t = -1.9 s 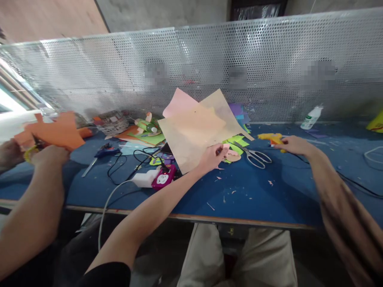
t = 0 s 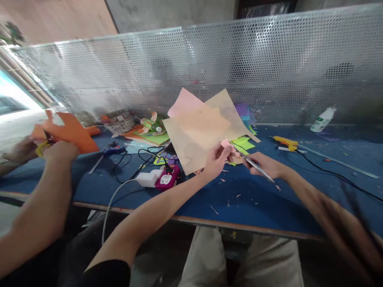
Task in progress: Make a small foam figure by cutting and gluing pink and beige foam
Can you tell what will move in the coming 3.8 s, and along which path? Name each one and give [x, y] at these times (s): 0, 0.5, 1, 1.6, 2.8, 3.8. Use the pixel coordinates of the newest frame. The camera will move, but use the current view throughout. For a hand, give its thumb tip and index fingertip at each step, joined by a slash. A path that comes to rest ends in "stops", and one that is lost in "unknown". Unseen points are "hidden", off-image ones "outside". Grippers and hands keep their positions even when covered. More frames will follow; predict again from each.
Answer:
silver metal scissors: [253, 163] [251, 162] [250, 162] [250, 159] [249, 160] [251, 150]
small pink foam piece: [226, 144] [228, 146] [228, 146] [226, 146] [236, 153] [234, 152]
right hand: [248, 172]/[251, 169] [249, 173]/[254, 170] [252, 170]/[253, 171] [252, 167]/[253, 171] [252, 169]/[251, 170] [245, 156]/[254, 162]

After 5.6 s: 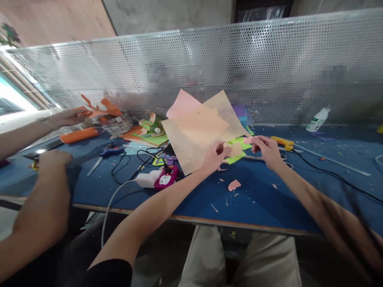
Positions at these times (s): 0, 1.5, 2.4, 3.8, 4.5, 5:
small pink foam piece: [248, 140] [237, 149] [247, 142] [245, 145] [245, 148] [254, 143]
right hand: [254, 139]/[250, 143] [244, 146]/[243, 140] [245, 145]/[245, 145] [244, 146]/[239, 149] [238, 151]/[239, 154] [246, 144]/[248, 148]

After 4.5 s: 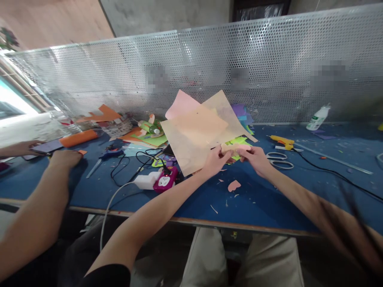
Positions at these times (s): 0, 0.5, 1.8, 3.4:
small beige foam cutout: [232, 149] [239, 144] [237, 145] [234, 149]
small pink foam piece: [244, 148] [253, 143] [253, 142] [247, 145]
small pink foam piece: [234, 186] [233, 187] [224, 147] [226, 152]
left hand: [233, 151]/[230, 151] [240, 195]/[234, 184] [228, 146]/[229, 147] [232, 153]/[231, 151]
right hand: [238, 151]/[238, 154] [246, 144]/[247, 148] [245, 144]/[246, 148] [242, 148]/[241, 153]

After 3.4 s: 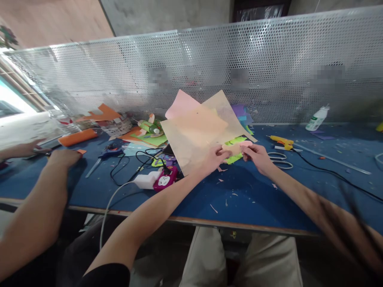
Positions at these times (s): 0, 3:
yellow hot glue gun: [285, 143] [290, 118]
small beige foam cutout: [234, 149] [238, 176]
small pink foam piece: [247, 144] [259, 172]
left hand: [232, 153]/[231, 151] [242, 181]/[241, 173]
right hand: [242, 148]/[241, 153] [296, 126]/[283, 134]

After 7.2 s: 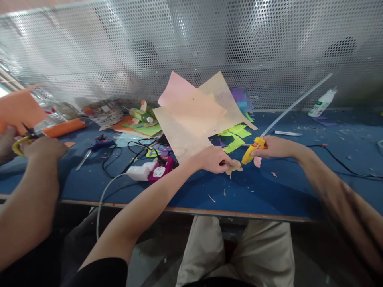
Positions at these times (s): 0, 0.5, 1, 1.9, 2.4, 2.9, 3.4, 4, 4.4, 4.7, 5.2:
yellow hot glue gun: hidden [276, 129] [285, 137] stops
small beige foam cutout: [235, 166] [233, 166] [234, 165] [229, 148] [227, 139] [221, 131] [223, 132] [222, 134] [229, 142] stops
small pink foam piece: [257, 162] [257, 162] [257, 161] [254, 143] [259, 169] stops
small pink foam piece: hidden [220, 168] [220, 168] [220, 168] [220, 168] [219, 168] [222, 170] [243, 139] [249, 128] [246, 134] [243, 138]
left hand: [225, 166]/[231, 172] [236, 163]/[230, 158] [238, 172]/[228, 162] unknown

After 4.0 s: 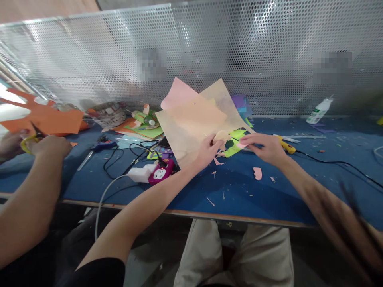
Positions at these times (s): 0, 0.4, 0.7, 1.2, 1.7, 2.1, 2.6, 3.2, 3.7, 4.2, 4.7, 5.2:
small beige foam cutout: [222, 139] [228, 147] [228, 145] [230, 147] [231, 146] [231, 146] [233, 152] [233, 153] [234, 148] [231, 145] [234, 143] [236, 146]
small pink foam piece: [242, 143] [248, 133] [245, 138] [242, 142] [241, 143] [241, 145] [243, 156] [243, 157] [243, 149] [243, 144] [249, 139] [250, 141]
left hand: [224, 141]/[224, 141] [228, 148]/[231, 145] [228, 144]/[231, 143] [231, 148]/[234, 147] [231, 150]/[234, 148] [236, 151]/[234, 149] [233, 155]/[237, 153] [233, 155]/[237, 152] [235, 152]/[233, 149] [233, 150]/[234, 146] [237, 154]/[235, 152] [233, 147]/[232, 145]
right hand: [247, 145]/[240, 147] [255, 138]/[247, 133] [249, 140]/[244, 135] [241, 146]/[242, 142] [239, 146]/[241, 143] [238, 148]/[241, 146] [245, 149]/[241, 149] [249, 138]/[246, 133] [241, 153]/[233, 142] [238, 147]/[238, 148] [243, 141]/[244, 144] [243, 143]/[248, 147]

